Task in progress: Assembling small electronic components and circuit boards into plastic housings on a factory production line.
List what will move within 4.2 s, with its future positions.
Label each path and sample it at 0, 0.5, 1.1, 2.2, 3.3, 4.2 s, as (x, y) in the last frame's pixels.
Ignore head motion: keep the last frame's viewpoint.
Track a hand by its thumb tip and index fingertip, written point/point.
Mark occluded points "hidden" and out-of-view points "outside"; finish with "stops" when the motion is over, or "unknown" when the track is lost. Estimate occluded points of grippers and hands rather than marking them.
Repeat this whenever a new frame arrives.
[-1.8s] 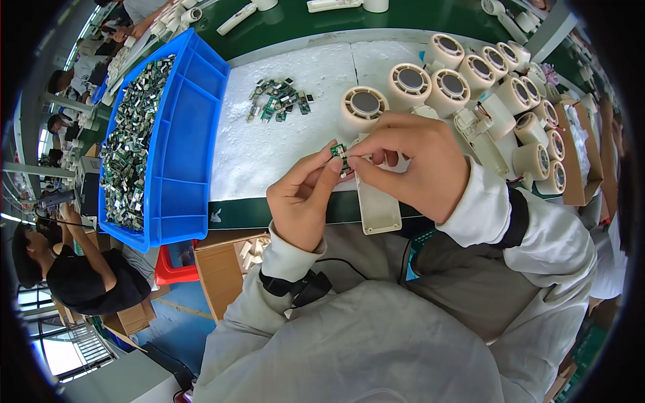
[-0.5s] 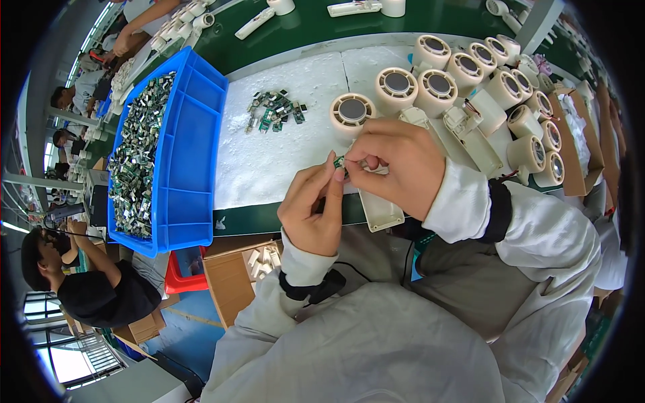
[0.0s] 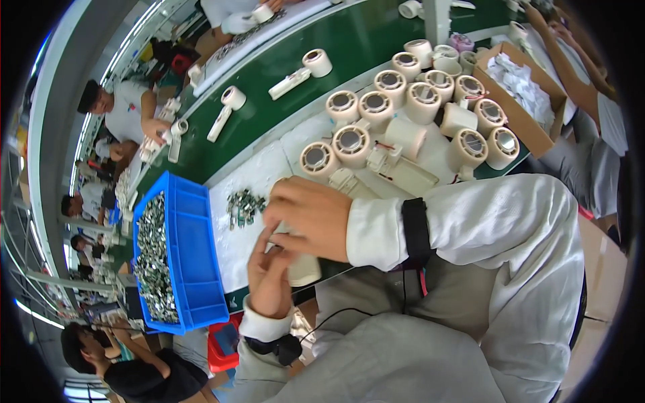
cream handheld fan housing: (295, 252) (264, 69) hidden (233, 108) stops
cream handheld fan housing: (302, 74) (302, 74) (303, 73) (297, 223) (331, 220) (326, 219)
left hand: (283, 247)/(272, 220) (255, 52)/(261, 63) (312, 83)/(288, 71) (288, 247)/(281, 248) (256, 228)/(250, 221) (261, 253)/(262, 242)
right hand: (278, 243)/(277, 228) (317, 306)/(306, 294) (329, 283)/(322, 274) (309, 244)/(295, 230) (314, 237)/(313, 229) (306, 231)/(304, 225)

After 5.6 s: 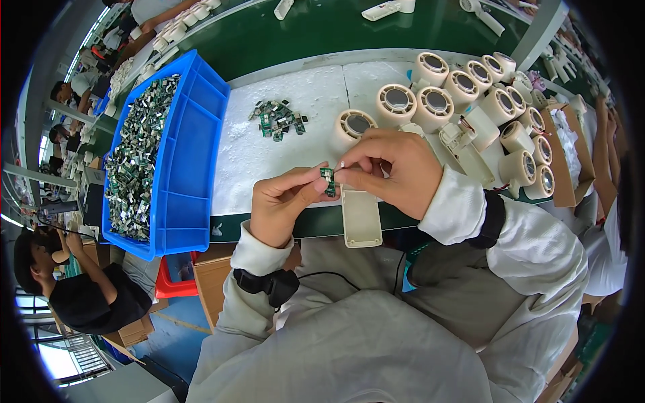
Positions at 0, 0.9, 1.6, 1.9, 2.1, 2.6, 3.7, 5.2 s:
cream handheld fan housing: (359, 183) (357, 180) (364, 175) (365, 175) (367, 175) (367, 181) (284, 19) (337, 7)
cream handheld fan housing: (284, 8) (284, 8) (284, 8) (284, 8) (284, 8) (284, 8) (284, 8) (336, 172)
left hand: (317, 188)/(322, 170) (316, 180)/(319, 161) (324, 182)/(323, 160) (323, 182)/(324, 163) (323, 184)/(324, 165) (324, 190)/(324, 169) (280, 9)/(280, 12) (297, 197)/(302, 214)
right hand: (346, 180)/(349, 170) (349, 185)/(339, 174) (350, 172)/(353, 165) (353, 172)/(354, 164) (353, 175)/(353, 167) (350, 177)/(350, 169) (327, 248)/(322, 206) (381, 235)/(376, 221)

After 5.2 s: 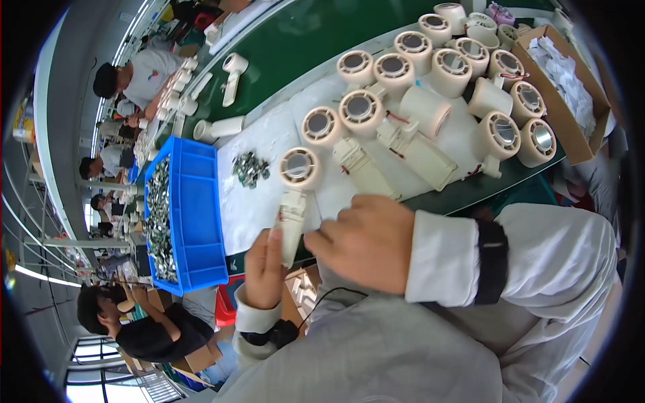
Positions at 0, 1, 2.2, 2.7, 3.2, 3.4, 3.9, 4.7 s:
cream handheld fan housing: (294, 204) (289, 208) (289, 211) (280, 208) (282, 204) (285, 203) (283, 204) (283, 211)
small green circuit board: hidden hidden (259, 175) (279, 212) (280, 205) (284, 204) (278, 200) (292, 197)
left hand: (273, 230)/(285, 241) (298, 208)/(286, 207) (265, 181)/(260, 170) (274, 218)/(275, 208) (277, 216)/(274, 200) (284, 214)/(280, 197) (282, 207)/(272, 195) (290, 205)/(286, 188)
right hand: (339, 253)/(331, 241) (306, 202)/(309, 195) (310, 213)/(305, 207) (299, 204)/(297, 196) (296, 195)/(300, 184) (299, 197)/(304, 187) stops

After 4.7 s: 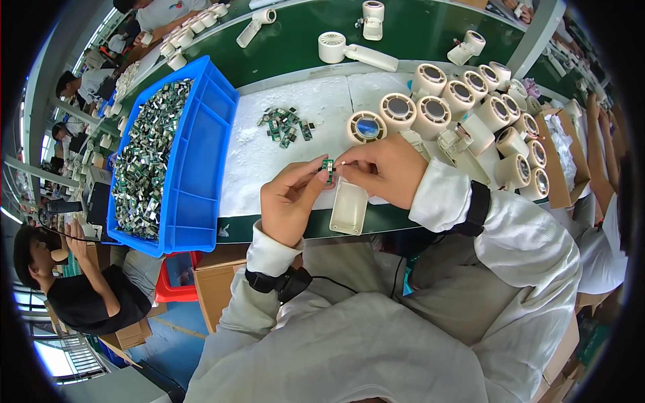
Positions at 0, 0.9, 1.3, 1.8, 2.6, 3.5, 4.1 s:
cream handheld fan housing: (356, 176) (359, 183) (355, 187) (359, 187) (349, 176) (348, 175) (318, 108)
small green circuit board: (329, 169) (330, 177) (327, 184) (331, 180) (327, 169) (329, 166) hidden
left hand: (323, 178)/(324, 158) (322, 186)/(324, 168) (318, 194)/(323, 175) (323, 194)/(330, 177) (320, 178)/(322, 158) (322, 185)/(322, 165) (300, 117)/(304, 96)
right hand: (345, 171)/(341, 166) (349, 179)/(346, 171) (343, 185)/(340, 177) (344, 184)/(345, 175) (345, 171)/(344, 163) (339, 180)/(340, 173) (326, 130)/(333, 115)

